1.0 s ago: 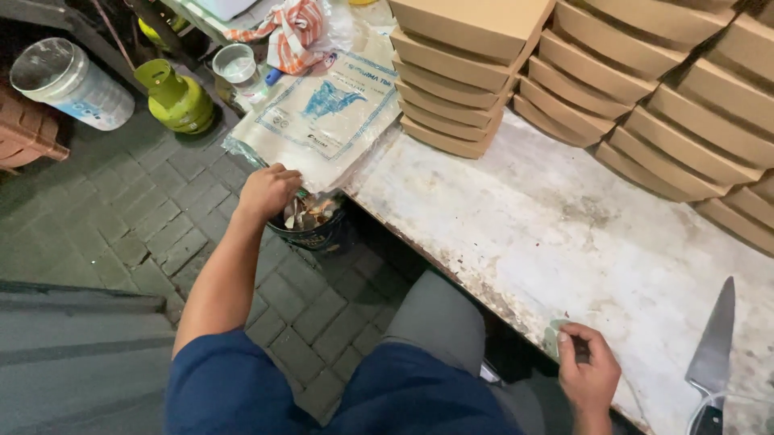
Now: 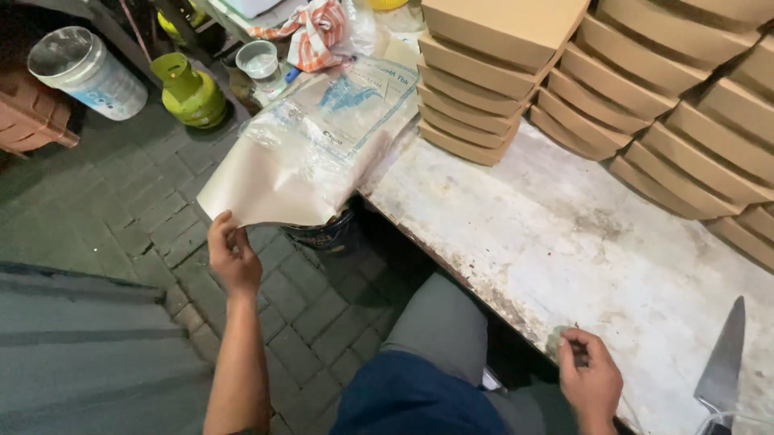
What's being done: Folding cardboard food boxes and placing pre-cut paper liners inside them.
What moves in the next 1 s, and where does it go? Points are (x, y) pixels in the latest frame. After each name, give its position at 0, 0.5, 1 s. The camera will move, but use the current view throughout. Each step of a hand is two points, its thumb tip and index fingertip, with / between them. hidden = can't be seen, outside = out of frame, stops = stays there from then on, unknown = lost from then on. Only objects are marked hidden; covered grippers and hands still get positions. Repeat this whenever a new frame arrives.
brown paper liner sheets: (278, 175) (282, 163) (285, 151)
left hand: (238, 230)/(237, 223) (293, 229)/(297, 221) (257, 191)/(236, 200)
right hand: (563, 342)/(565, 336) (316, 275)/(325, 213) (286, 190)/(279, 189)

